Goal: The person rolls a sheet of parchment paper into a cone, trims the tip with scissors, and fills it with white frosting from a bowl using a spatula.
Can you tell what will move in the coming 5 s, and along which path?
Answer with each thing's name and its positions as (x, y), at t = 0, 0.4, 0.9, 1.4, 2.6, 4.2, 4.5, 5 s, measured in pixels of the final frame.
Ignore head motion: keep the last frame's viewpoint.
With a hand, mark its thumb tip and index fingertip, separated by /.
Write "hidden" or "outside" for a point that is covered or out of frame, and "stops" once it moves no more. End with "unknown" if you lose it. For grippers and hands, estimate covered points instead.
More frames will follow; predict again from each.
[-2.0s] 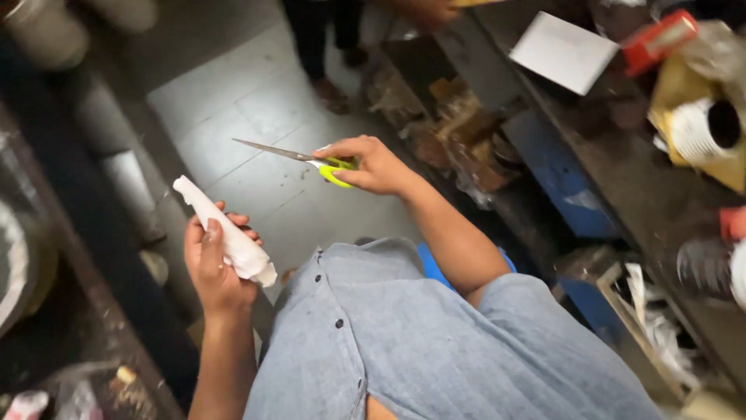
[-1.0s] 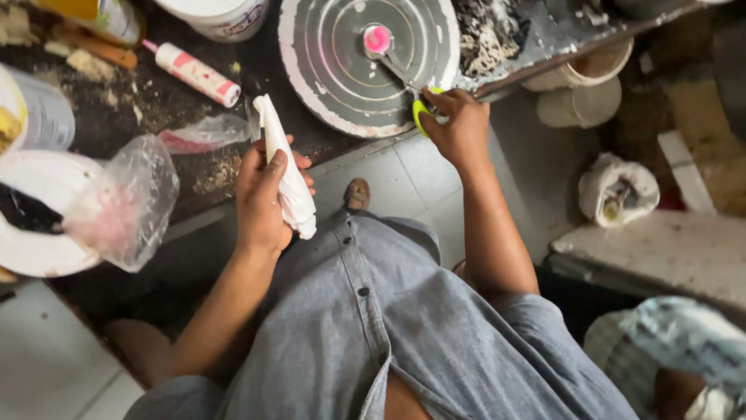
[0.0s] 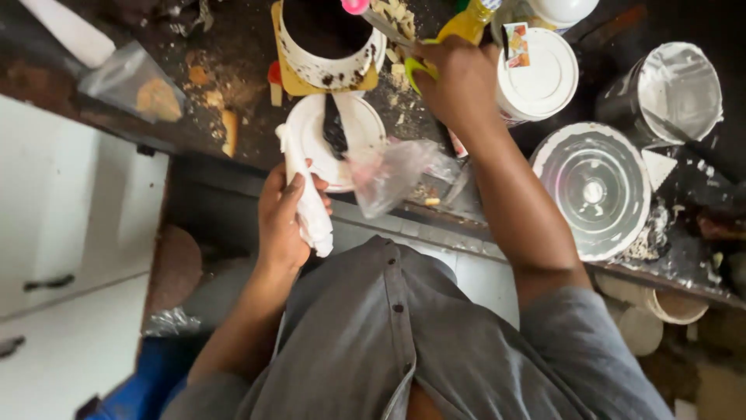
scissors with yellow-green handles: (406, 44) (407, 32) (468, 162) (420, 145) stops
white piping cone: (305, 192) (274, 169) (287, 165) (438, 207) (594, 137) hidden hidden (585, 143)
pink frosting rose: (356, 5) outside outside stops
round metal cake turntable: (590, 190) (590, 190) (590, 190) (590, 190) (546, 160) (538, 159) stops
left hand: (301, 177)/(309, 162) (265, 155)/(275, 144) (282, 149)/(295, 140) (422, 189)/(433, 182) (452, 172)/(442, 152) (450, 160)/(444, 155) stops
right hand: (419, 76)/(421, 51) (419, 55)/(417, 38) (464, 174)/(471, 173) (437, 255)/(452, 219) (597, 132)/(598, 120) unknown

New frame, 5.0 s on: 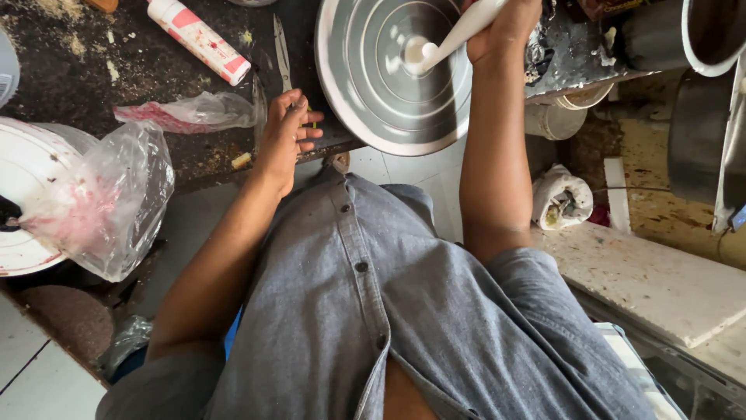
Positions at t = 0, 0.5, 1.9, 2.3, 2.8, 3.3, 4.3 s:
white piping cone: (469, 26) (459, 28) outside outside outside outside outside
left hand: (300, 99)/(301, 92) (301, 102)/(308, 98) (298, 120)/(294, 108) (486, 39)/(488, 17) outside outside outside

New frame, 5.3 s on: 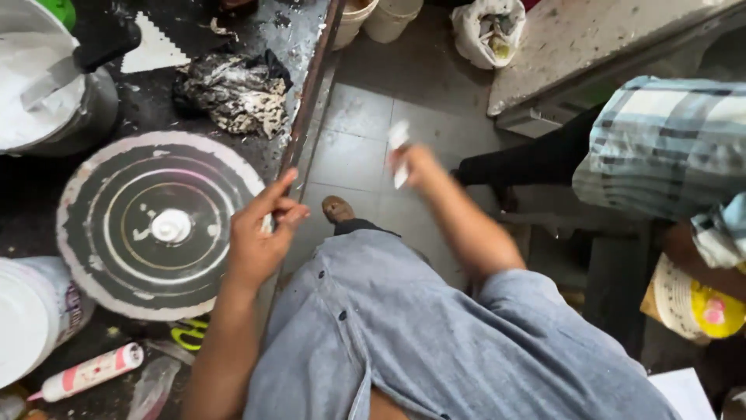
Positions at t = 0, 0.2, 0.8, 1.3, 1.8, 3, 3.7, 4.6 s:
white piping cone: (400, 155) (493, 34) hidden hidden hidden hidden hidden hidden
pink and white squeeze bottle: (91, 372) (91, 372) (91, 372) (91, 372) (91, 372) outside (213, 236) (203, 252)
left hand: (299, 211)/(286, 172) (259, 236)/(236, 199) (200, 309)/(163, 288) outside outside outside outside outside
right hand: (402, 145)/(400, 141) (455, 82)/(456, 79) (251, 257)/(244, 246) outside outside (38, 382)/(4, 371) (217, 262)/(193, 247) (226, 263)/(199, 252)

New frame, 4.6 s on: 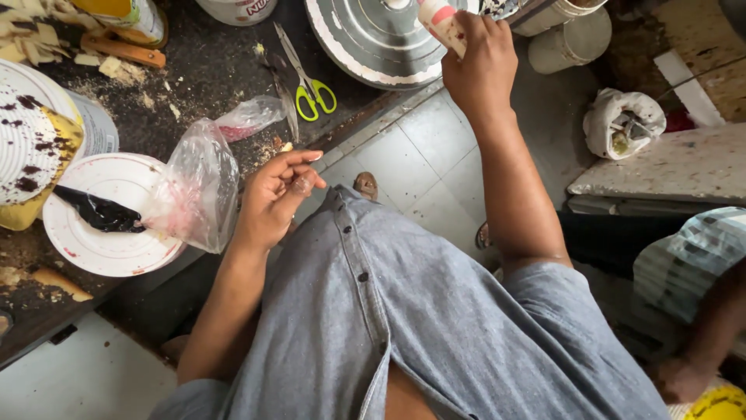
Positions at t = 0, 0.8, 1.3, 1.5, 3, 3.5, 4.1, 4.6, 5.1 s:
round metal cake turntable: (390, 18) (378, 8) (374, 11) (374, 13) outside stops
pink and white squeeze bottle: (446, 28) (439, 32) (434, 30) (432, 29) (266, 96) hidden hidden hidden hidden
left hand: (311, 178)/(318, 156) (318, 78)/(322, 72) (312, 79)/(310, 75) (307, 79)/(303, 75) (276, 105)/(243, 86) unknown
right hand: (459, 51)/(461, 16) (455, 56)/(459, 24) (454, 48)/(453, 25) (453, 47)/(451, 26) (327, 144)/(340, 84) unknown

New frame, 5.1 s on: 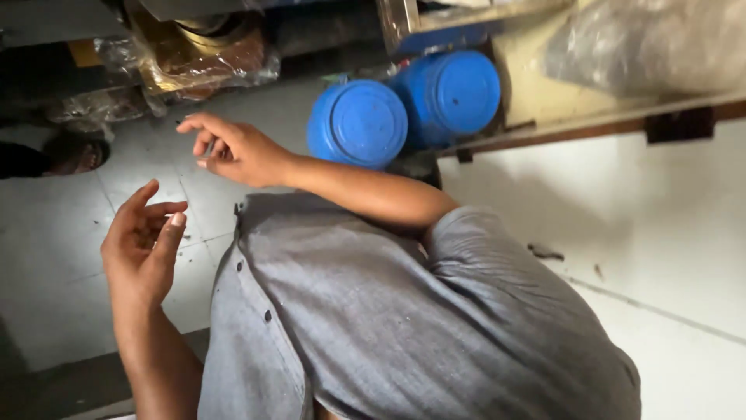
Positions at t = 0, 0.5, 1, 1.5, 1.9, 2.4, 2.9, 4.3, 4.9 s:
scissors with yellow-green handles: outside outside outside outside outside outside outside outside (195, 291)
pink frosting rose: outside outside outside outside outside outside outside outside (90, 329)
left hand: (176, 219)/(151, 188) (192, 222)/(161, 196) outside outside outside outside outside outside (142, 288)/(175, 272)
right hand: (203, 168)/(181, 130) (226, 205)/(200, 188) outside outside outside outside outside outside (242, 279)/(226, 267)

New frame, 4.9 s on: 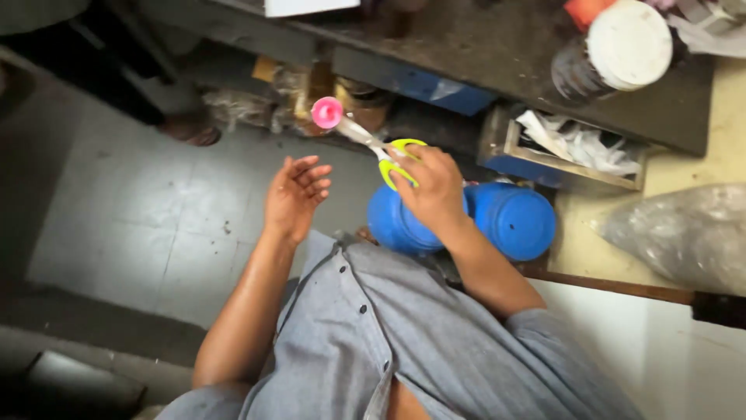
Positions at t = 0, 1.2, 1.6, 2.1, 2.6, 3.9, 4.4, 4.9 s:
scissors with yellow-green handles: (378, 147) outside outside (539, 75) outside hidden hidden hidden
pink frosting rose: (328, 112) outside outside outside outside hidden hidden hidden
left hand: (286, 162)/(313, 164) (461, 51)/(471, 64) (462, 50)/(471, 64) (476, 100)/(481, 90) (380, 100)/(379, 90) outside outside outside
right hand: (390, 175)/(391, 153) outside (551, 14)/outside (522, 95)/(530, 94) (397, 67)/(396, 52) outside outside outside

